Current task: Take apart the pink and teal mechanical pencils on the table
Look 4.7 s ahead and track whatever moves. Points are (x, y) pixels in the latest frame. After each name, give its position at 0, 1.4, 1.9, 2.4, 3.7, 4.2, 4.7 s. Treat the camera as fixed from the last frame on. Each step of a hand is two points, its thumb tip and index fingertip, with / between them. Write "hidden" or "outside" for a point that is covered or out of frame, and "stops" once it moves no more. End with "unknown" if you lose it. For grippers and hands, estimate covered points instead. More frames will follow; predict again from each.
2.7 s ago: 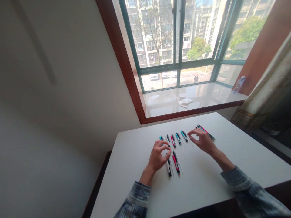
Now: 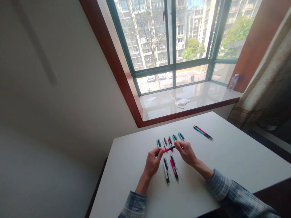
pink mechanical pencil (barrel): (167, 150) (164, 149) (163, 149) (155, 145) (166, 154) stops
small silver pencil tip: hidden hidden (175, 139) (175, 151) (176, 155) stops
left hand: (165, 150)/(166, 154) (161, 148)/(163, 154) (161, 148)/(161, 156) (154, 145)/(156, 145) (168, 154)/(168, 153) stops
right hand: (175, 143)/(181, 151) (174, 142)/(172, 143) (176, 140)/(174, 140) (177, 152)/(174, 152) (175, 148)/(180, 154) (176, 148)/(180, 154) (176, 147)/(181, 156)

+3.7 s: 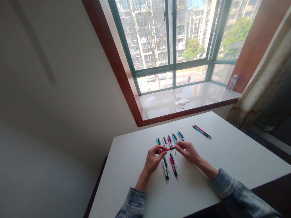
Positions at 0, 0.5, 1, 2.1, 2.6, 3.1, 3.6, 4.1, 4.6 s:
left hand: (167, 151)/(168, 150) (167, 150)/(167, 150) (168, 151)/(169, 150) (167, 151)/(168, 151) (163, 148)/(165, 149) stops
right hand: (175, 146)/(179, 152) (175, 145)/(179, 152) (176, 145)/(180, 153) (175, 145)/(175, 147) (168, 141)/(167, 139) (169, 141)/(169, 138) (169, 142)/(168, 136) stops

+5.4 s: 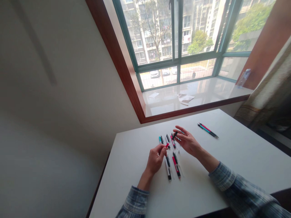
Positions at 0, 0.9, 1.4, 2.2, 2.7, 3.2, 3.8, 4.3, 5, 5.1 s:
pink mechanical pencil (barrel): (166, 147) (167, 147) (157, 144) (159, 145) (160, 146) (161, 146) (161, 146) (161, 147) (163, 152) hidden
black pencil grip section: (175, 135) (178, 133) (179, 135) (187, 159) (184, 157) stops
left hand: (167, 147)/(168, 152) (168, 149)/(169, 151) (158, 144)/(160, 144) (159, 145)/(162, 146) (161, 146)/(163, 147) (162, 146)/(164, 147) (162, 146)/(163, 147) (162, 146)/(164, 147) (166, 150)/(162, 157) (167, 150)/(163, 158)
right hand: (178, 134)/(176, 126) (181, 130)/(182, 128) (178, 133)/(177, 132) (186, 161)/(182, 154) (185, 159)/(182, 153) (184, 159)/(180, 154) (183, 159)/(181, 154) (181, 158)/(180, 154) (168, 154)/(171, 155) (169, 154)/(172, 151)

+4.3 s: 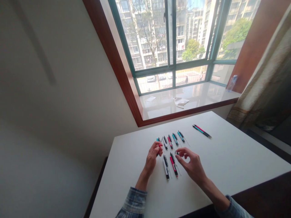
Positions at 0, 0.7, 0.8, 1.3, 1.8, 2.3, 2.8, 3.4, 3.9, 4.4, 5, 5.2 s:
left hand: (160, 145)/(162, 147) (164, 149)/(161, 157) (164, 149)/(161, 157) (164, 149)/(161, 158) (164, 148)/(160, 156) (164, 148)/(161, 156) (164, 148)/(160, 156) (164, 148)/(161, 156) (165, 149)/(161, 157) (165, 149)/(162, 157) (167, 151)/(167, 159) (167, 151)/(167, 159)
right hand: (178, 155)/(177, 153) (165, 152)/(168, 153) (166, 152)/(169, 150) (177, 141)/(176, 140) (179, 150)/(178, 147) (181, 151)/(179, 151) (181, 151)/(179, 151) (182, 151)/(179, 151) (179, 150)/(176, 150) (179, 153)/(175, 151) (169, 153)/(166, 151) (175, 146)/(174, 148)

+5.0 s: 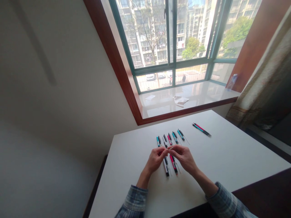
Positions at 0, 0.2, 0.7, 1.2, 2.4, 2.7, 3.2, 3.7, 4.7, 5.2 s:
pink mechanical pencil (barrel): hidden hidden (163, 151) (162, 151) (163, 151) (162, 151) (162, 146) (162, 148) (173, 151) (174, 151)
thin pencil lead rod: hidden (170, 149) (185, 150) (185, 156) (185, 158) (186, 161) stops
left hand: (168, 150)/(167, 158) (167, 149)/(167, 157) (169, 150)/(167, 157) (169, 150)/(167, 157) (169, 151)/(167, 157) (169, 150)/(167, 155) (162, 146)/(167, 147) (164, 146)/(165, 143) (167, 150)/(166, 148) (169, 151)/(168, 151)
right hand: (170, 151)/(167, 150) (176, 144)/(174, 146) (185, 150)/(184, 147) (188, 160)/(184, 159) (187, 166)/(184, 167) (188, 167)/(184, 166) (188, 167)/(184, 167) (186, 165)/(183, 164) (180, 154)/(178, 152) (179, 154)/(178, 150)

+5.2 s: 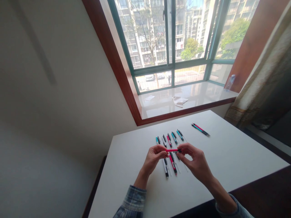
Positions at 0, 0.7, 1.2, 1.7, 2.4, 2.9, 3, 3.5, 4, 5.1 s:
pink mechanical pencil (barrel): (173, 151) (174, 154) (181, 161) stops
left hand: (168, 152)/(167, 151) (166, 151)/(165, 152) (166, 150)/(164, 150) (166, 150)/(164, 150) (166, 149)/(164, 150) (166, 149)/(164, 150) (166, 150)/(165, 150) (170, 157)/(168, 157) (172, 161)/(171, 160) (168, 151)/(168, 151)
right hand: (178, 153)/(177, 150) (186, 158)/(183, 157) (187, 166)/(187, 167) (186, 173)/(182, 169) (185, 170)/(181, 167) (185, 170)/(182, 169) (184, 169)/(182, 169) (172, 159)/(171, 159) (171, 157)/(171, 158) (183, 157)/(181, 160)

